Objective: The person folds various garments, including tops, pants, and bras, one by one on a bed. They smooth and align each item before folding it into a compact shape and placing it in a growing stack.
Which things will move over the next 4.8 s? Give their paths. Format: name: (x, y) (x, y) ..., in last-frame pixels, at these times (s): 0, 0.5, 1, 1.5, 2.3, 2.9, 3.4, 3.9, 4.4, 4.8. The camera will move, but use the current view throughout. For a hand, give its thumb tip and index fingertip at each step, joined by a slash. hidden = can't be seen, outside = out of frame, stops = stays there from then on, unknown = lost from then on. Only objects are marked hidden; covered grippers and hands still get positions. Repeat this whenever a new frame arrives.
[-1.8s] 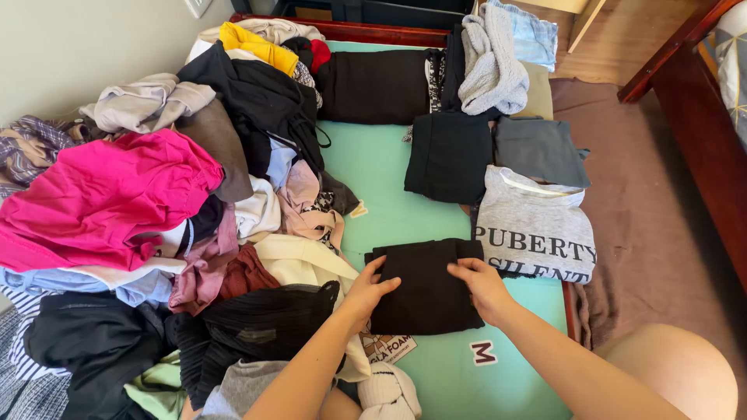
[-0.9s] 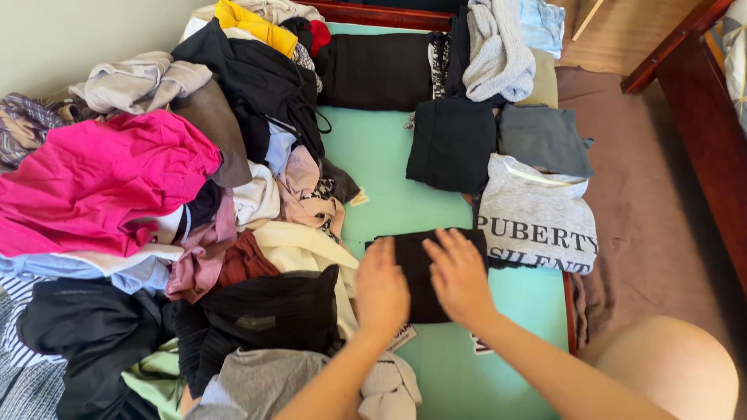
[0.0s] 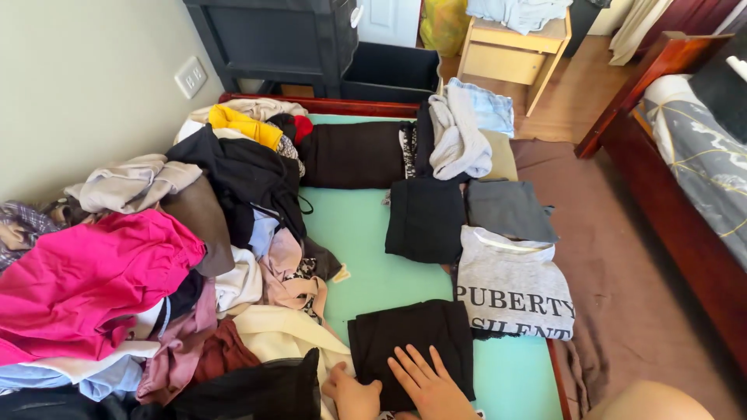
folded black pants: (411, 348) (424, 279) (434, 178) (404, 174) (427, 210) (440, 283) stops
white tank top: (238, 280) (238, 280) (238, 280) (238, 280) (238, 280) (244, 281) (371, 363) (415, 288) (515, 364) (451, 319)
left hand: (379, 383)/(340, 365) (374, 242)/(365, 243) (411, 190)/(412, 194) (403, 192)/(401, 192) (318, 275)/(315, 260) (232, 257)/(231, 244) (391, 206)/(379, 191) (376, 274)/(377, 237) (506, 266)/(497, 189) (446, 179)/(448, 164)
right hand: (398, 417)/(393, 359) (436, 262)/(416, 277) (464, 191)/(451, 201) (421, 189)/(425, 167) (437, 230)/(442, 198) (410, 271)/(406, 252) (386, 313)/(429, 204) (525, 266)/(525, 253) (516, 222)/(505, 199) (514, 348)/(488, 315)

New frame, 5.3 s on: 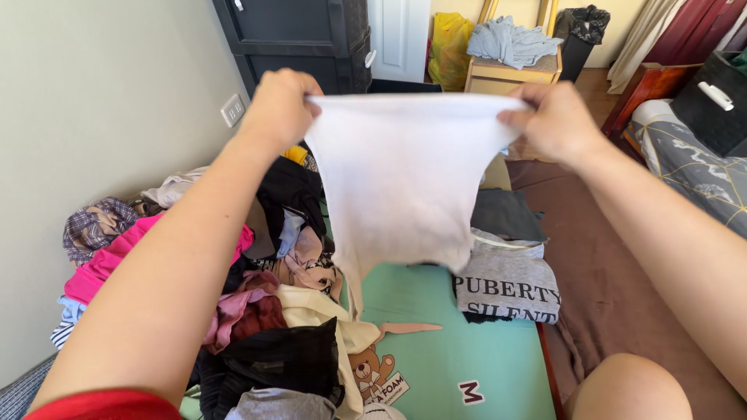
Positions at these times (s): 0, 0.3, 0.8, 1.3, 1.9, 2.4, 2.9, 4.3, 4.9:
white tank top: (403, 181) (410, 223) (415, 343) (415, 335) (404, 311) (404, 314) (407, 340) (409, 311) (399, 324)
left hand: (316, 104)/(322, 95) (306, 222)/(314, 215) outside (341, 334)/(350, 336) (349, 290)/(350, 290) (359, 304)/(357, 299) outside/(363, 419) (346, 363)/(363, 347) (341, 341)/(345, 338)
right hand: (505, 118)/(504, 112) (527, 217)/(515, 207) (515, 406)/(509, 403) (484, 318)/(476, 318) (452, 285)/(448, 283) (444, 296)/(447, 292) (490, 391)/(491, 392) (475, 367)/(458, 335) (448, 398)/(437, 354)

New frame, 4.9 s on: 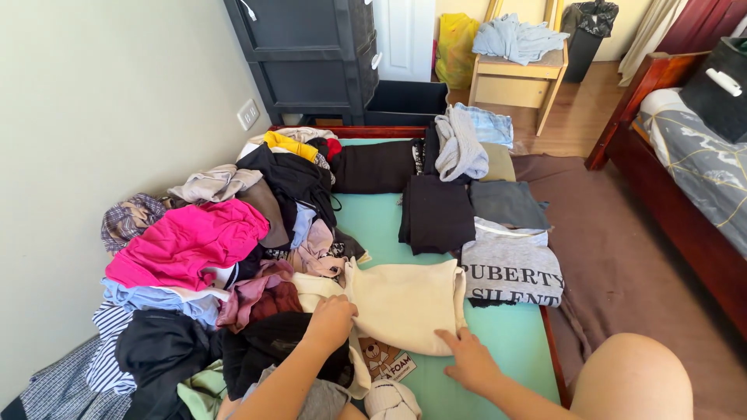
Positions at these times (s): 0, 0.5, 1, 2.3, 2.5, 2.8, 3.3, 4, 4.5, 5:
white tank top: (404, 306) (415, 274) (440, 228) (445, 160) (455, 233) (446, 243) (469, 249) (475, 242) (437, 277) (451, 242)
left hand: (349, 320)/(353, 318) (344, 258)/(344, 250) (360, 208)/(359, 204) (350, 187)/(356, 176) (342, 196)/(337, 193) (355, 209)/(351, 211) (343, 194)/(341, 198) (464, 161)/(469, 173) (445, 212)/(429, 209) (452, 253)/(450, 236)
right hand: (451, 373)/(440, 333) (491, 262)/(493, 257) (531, 191)/(519, 182) (540, 168)/(545, 161) (547, 192)/(546, 189) (551, 205)/(549, 202) (590, 186)/(577, 179) (486, 160)/(491, 164) (472, 186)/(445, 204) (448, 289)/(417, 297)

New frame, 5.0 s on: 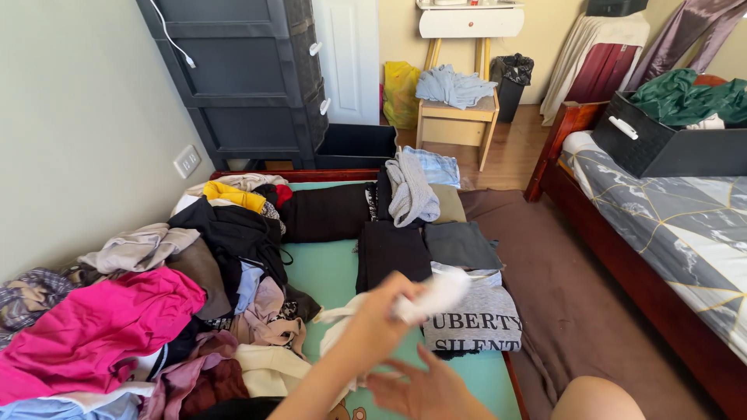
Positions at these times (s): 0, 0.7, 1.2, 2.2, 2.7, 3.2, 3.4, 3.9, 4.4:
white tank top: (414, 306) (428, 315) (413, 293) (474, 261) (474, 224) (461, 242) (461, 240) (461, 232) (470, 240)
left hand: (416, 318)/(413, 299) (372, 336)/(362, 311) (390, 312)/(386, 309) (437, 250)/(442, 255) (438, 216)/(435, 219) (425, 233)/(421, 240) (427, 232)/(422, 237) (454, 236)/(444, 217) (432, 287)/(425, 266)
right hand: (417, 346)/(384, 358) (469, 284)/(435, 277) (477, 277)/(445, 265) (514, 260)/(506, 258) (510, 222)/(507, 215) (496, 238)/(498, 240) (496, 236)/(500, 238) (461, 228)/(463, 214) (519, 260)/(526, 250)

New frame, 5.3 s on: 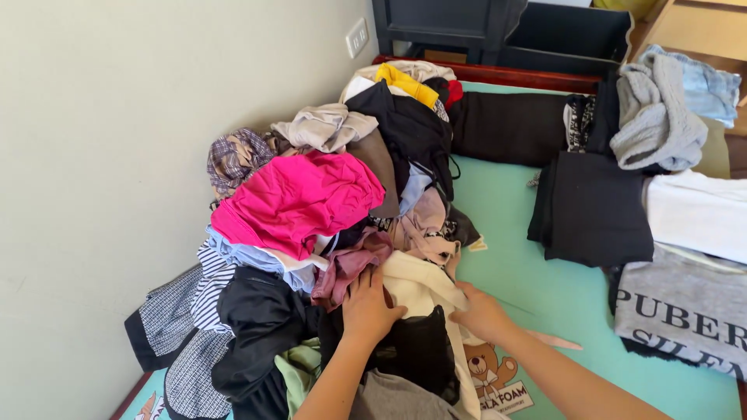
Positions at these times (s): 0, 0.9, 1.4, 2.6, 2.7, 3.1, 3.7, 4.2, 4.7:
cream top with ties: (423, 289) (564, 262) outside (651, 390) (679, 391) (641, 369) (689, 327) (694, 320) (677, 289)
left hand: (403, 311)/(379, 265) (487, 176)/(480, 184) outside (505, 343)/(508, 337) (510, 356)/(523, 341) (530, 285)/(545, 291) (507, 261)/(515, 243) (572, 245)/(581, 203) (511, 222)/(523, 171)
right hand: (453, 313)/(458, 281) (712, 178)/(700, 158) outside outside outside outside outside outside outside

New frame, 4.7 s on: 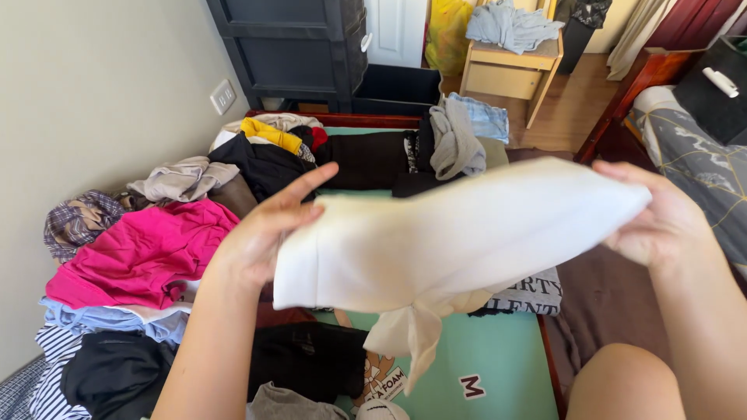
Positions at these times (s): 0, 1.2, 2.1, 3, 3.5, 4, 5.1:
cream top with ties: (449, 245) (411, 263) (456, 338) (456, 318) (457, 285) (465, 225) (441, 302)
left hand: (312, 214)/(330, 177) (384, 320)/(380, 313) (447, 379)/(483, 352) (413, 292)/(413, 303) (358, 239)/(370, 228) (329, 140)/(345, 138) (363, 377)/(368, 357)
right hand: (599, 175)/(577, 175) (500, 241)/(506, 234) (485, 306)/(447, 314) (502, 232)/(479, 236) (603, 180)/(586, 183) (627, 124)/(602, 82) (562, 344)/(553, 333)

